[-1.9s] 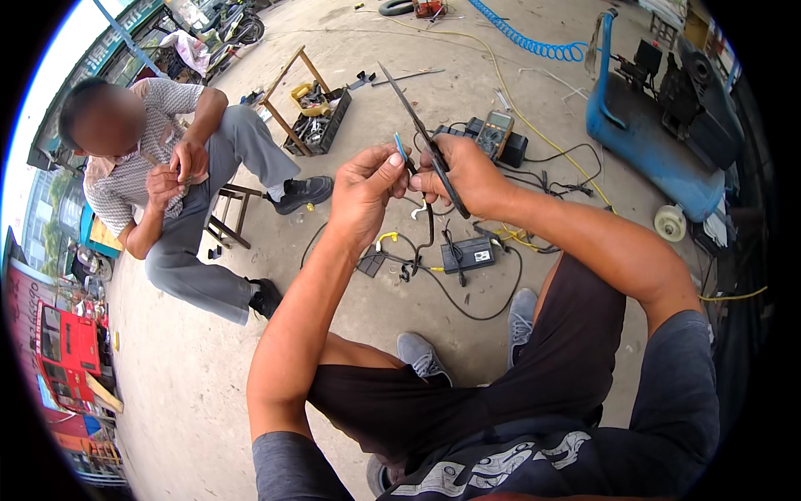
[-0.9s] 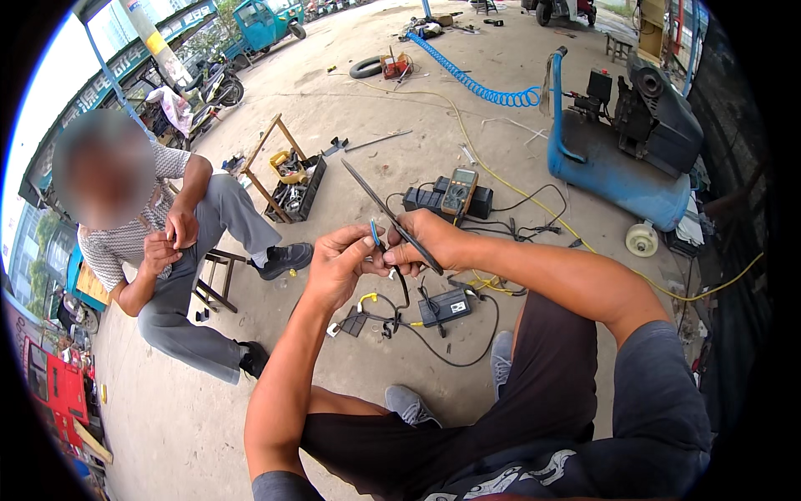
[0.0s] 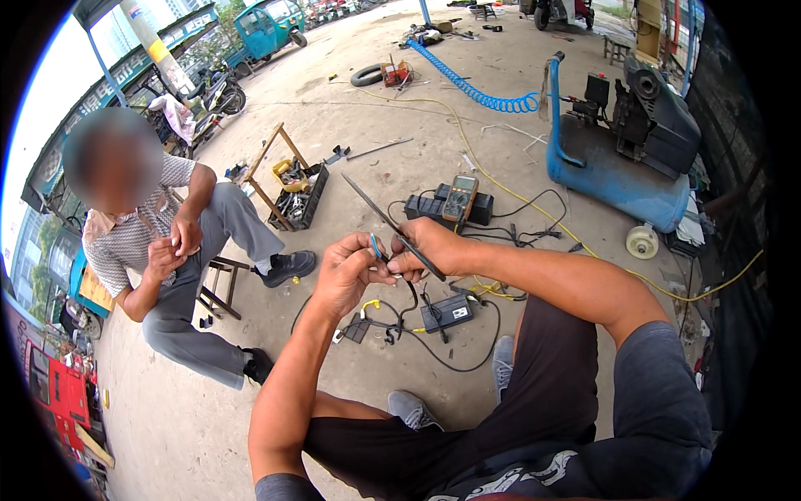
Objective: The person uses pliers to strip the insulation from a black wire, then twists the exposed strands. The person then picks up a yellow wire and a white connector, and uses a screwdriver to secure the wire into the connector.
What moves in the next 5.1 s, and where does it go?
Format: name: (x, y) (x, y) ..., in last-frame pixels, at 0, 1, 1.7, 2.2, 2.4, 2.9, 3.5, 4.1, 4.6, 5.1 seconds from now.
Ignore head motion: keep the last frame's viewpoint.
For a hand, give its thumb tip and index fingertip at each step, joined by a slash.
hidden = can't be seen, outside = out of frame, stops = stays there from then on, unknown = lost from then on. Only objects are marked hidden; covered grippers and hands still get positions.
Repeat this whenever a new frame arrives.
large black scissors: (396, 228) (396, 236) (395, 244) (396, 239) (396, 237) (397, 243) (395, 246) (397, 242) (397, 244) (398, 237)
left hand: (374, 249)/(380, 247) (381, 258)/(393, 257) (382, 264)/(393, 260) (382, 262)/(391, 259) (382, 261)/(391, 259) (383, 265)/(392, 261) (383, 269)/(394, 263) (382, 266)/(393, 261) (383, 269)/(391, 264) (380, 259)/(390, 252)
right hand: (389, 268)/(395, 258) (395, 275)/(403, 264) (396, 280)/(403, 267) (393, 275)/(404, 264) (395, 276)/(404, 262) (398, 283)/(405, 267) (399, 285)/(406, 270) (400, 283)/(407, 268) (401, 285)/(407, 269) (404, 278)/(412, 253)

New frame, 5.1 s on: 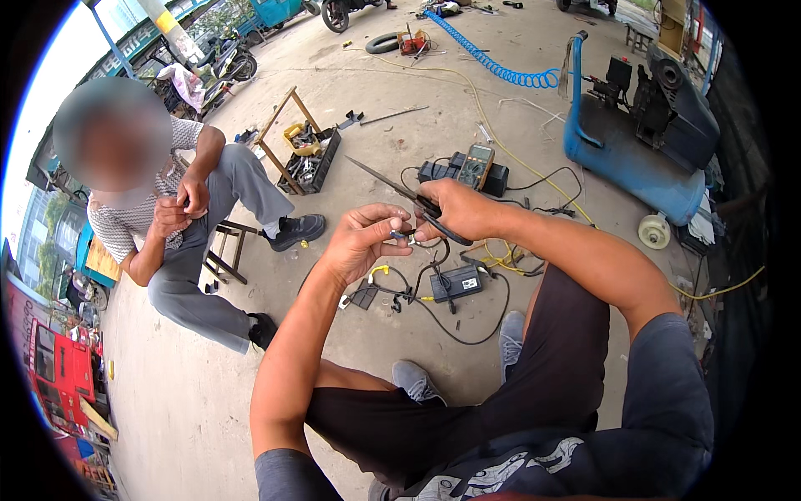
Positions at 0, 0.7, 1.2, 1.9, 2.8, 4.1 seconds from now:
large black scissors: (413, 199) (411, 204) (414, 185) (410, 181) (420, 160) (442, 149)
black cable with blue and green wires: (425, 233) (418, 231) (417, 218) (419, 216) (428, 211) (430, 204)
left hand: (394, 220)/(405, 214) (392, 215)/(402, 237) (404, 232)/(409, 234) (417, 222)/(415, 220) (424, 210)/(423, 211) (432, 207)/(429, 206)
right hand: (417, 241)/(427, 216) (421, 242)/(430, 216) (419, 224)/(430, 202) (412, 212)/(421, 192) (419, 190)/(437, 180) (420, 177)/(434, 179)

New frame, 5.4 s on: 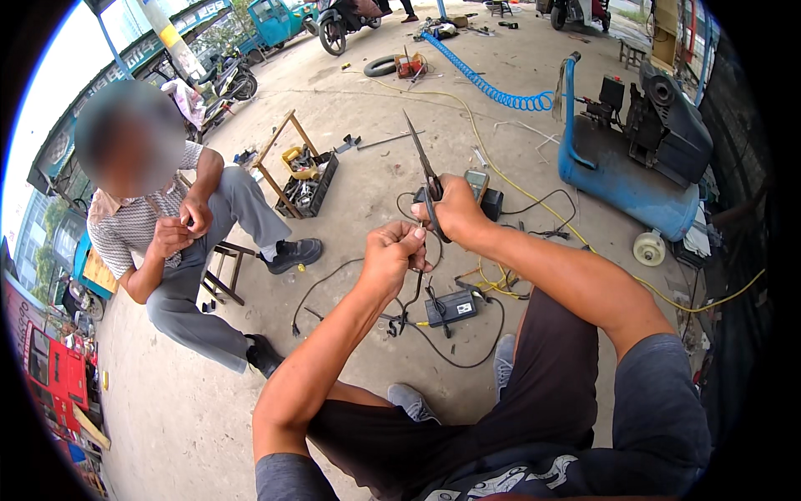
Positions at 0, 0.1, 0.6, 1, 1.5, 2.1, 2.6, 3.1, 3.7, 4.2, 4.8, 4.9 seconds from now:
large black scissors: (429, 177) (432, 175) (418, 191) (429, 177) (441, 167) (445, 173) (425, 186) (440, 181) (425, 197) (420, 200) (437, 184) (436, 185)
black cable with blue and green wires: (424, 233) (426, 231) (425, 240) (427, 235) (431, 226) (429, 231) (419, 239) (420, 228) (415, 242) (413, 251) (420, 234) (419, 234)
left hand: (422, 226)/(421, 240) (424, 228)/(422, 240) (419, 229)/(424, 242) (423, 228)/(427, 239) (429, 230)/(429, 241) (420, 236)/(422, 249) (398, 227)/(413, 235) (377, 226)/(378, 231) (401, 232)/(402, 231) (390, 224)/(392, 241) stops
right hand: (413, 207)/(428, 205) (415, 205)/(428, 205) (407, 221)/(426, 214) (414, 209)/(427, 205) (420, 194)/(432, 195) (422, 195)/(435, 198) (411, 217)/(424, 208) (419, 203)/(427, 206) (409, 223)/(420, 221) (406, 232)/(417, 230) (419, 208)/(427, 212) (417, 210)/(425, 213)

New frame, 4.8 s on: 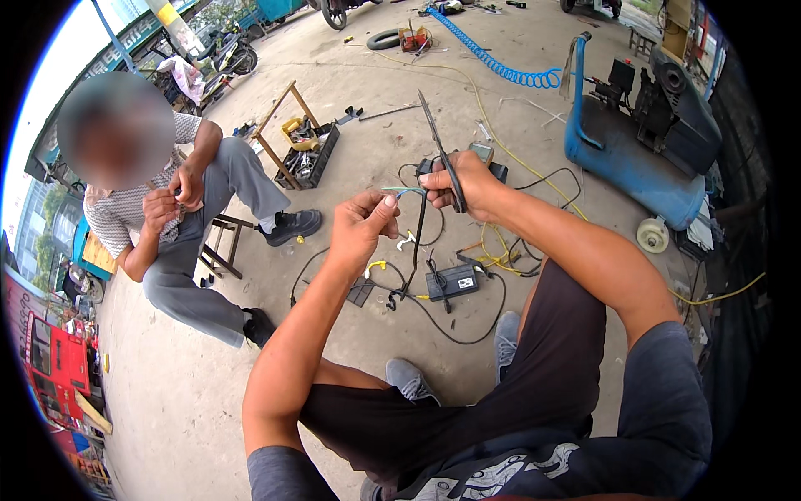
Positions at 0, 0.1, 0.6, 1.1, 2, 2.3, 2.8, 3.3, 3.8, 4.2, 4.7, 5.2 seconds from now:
large black scissors: (442, 153) (440, 154) (448, 144) (445, 148) (442, 151) (447, 149) (433, 161) (438, 155) (421, 178) (423, 166) stops
black cable with blue and green wires: (423, 203) (423, 203) (426, 196) (426, 200) (418, 201) (427, 196) (421, 212) (424, 205) (418, 224) (415, 217) stops
left hand: (392, 192)/(396, 207) (396, 196)/(397, 212) (409, 213)/(404, 226) (410, 205)/(405, 193) (383, 197)/(381, 209) (349, 185)/(356, 195) (399, 208)/(395, 217) (368, 190)/(370, 204) (405, 207)/(403, 211) (385, 200)/(381, 212) (353, 190)/(354, 200) (406, 221)/(406, 205)
right hand: (422, 176)/(431, 180) (420, 179)/(428, 181) (426, 169)/(433, 170) (423, 172)/(432, 175) (418, 174)/(429, 175) (425, 171)/(435, 173) (414, 188)/(423, 192) (420, 180)/(428, 183) (410, 205)/(419, 204) (409, 196)/(422, 190) stops

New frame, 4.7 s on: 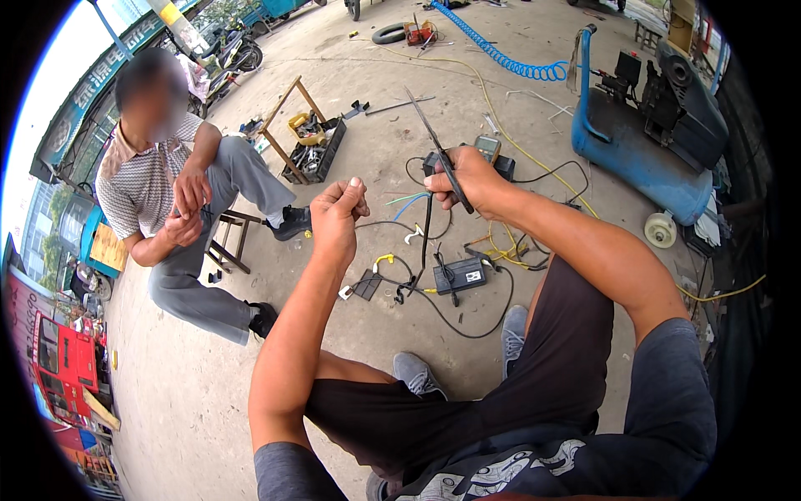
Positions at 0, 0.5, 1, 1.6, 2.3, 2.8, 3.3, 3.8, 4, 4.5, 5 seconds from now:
large black scissors: (441, 153) (437, 157) (431, 162) (424, 171) (428, 163) (433, 154) (440, 157) (446, 153) stops
black cable with blue and green wires: (429, 203) (428, 209) (425, 212) (419, 218) (419, 214) (422, 203) (424, 198) (429, 192) stops
left hand: (360, 183)/(362, 193) (413, 213)/(413, 197) (417, 213)/(418, 201) (412, 194)/(403, 208) (398, 191)/(397, 203) (385, 183)/(385, 194) (381, 181)/(381, 192) (372, 181)/(374, 192) (359, 178)/(366, 194) (377, 190)/(385, 204) (392, 201)/(396, 208)
right hand: (425, 181)/(435, 182) (420, 185)/(431, 186) (414, 191)/(424, 190) (413, 200)/(420, 201) (413, 194)/(420, 191) (415, 182)/(424, 180) (415, 175)/(425, 173) (421, 173)/(429, 171) (427, 170)/(435, 169) stops

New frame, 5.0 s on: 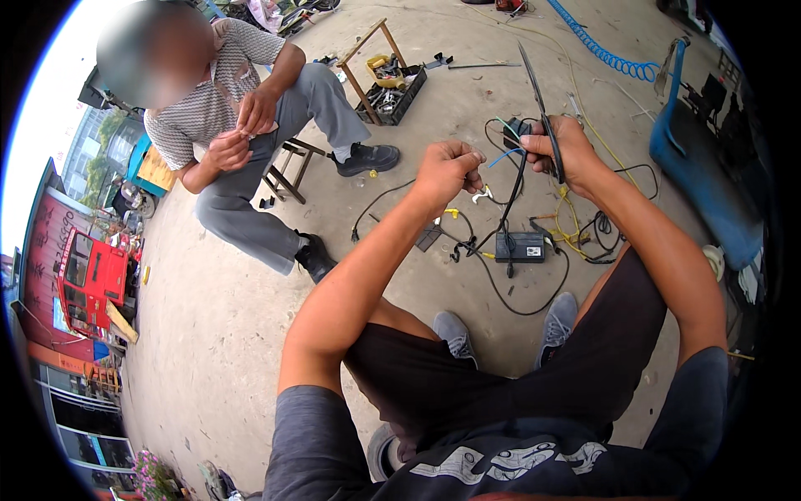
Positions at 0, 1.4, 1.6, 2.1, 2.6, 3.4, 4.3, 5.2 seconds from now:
left hand: (479, 155)/(482, 163) (456, 147)/(460, 151) (456, 148)/(459, 154) (457, 149)/(460, 154) (459, 151)/(462, 155) (459, 151)/(463, 156) (462, 152)/(465, 158) (454, 140)/(461, 158)

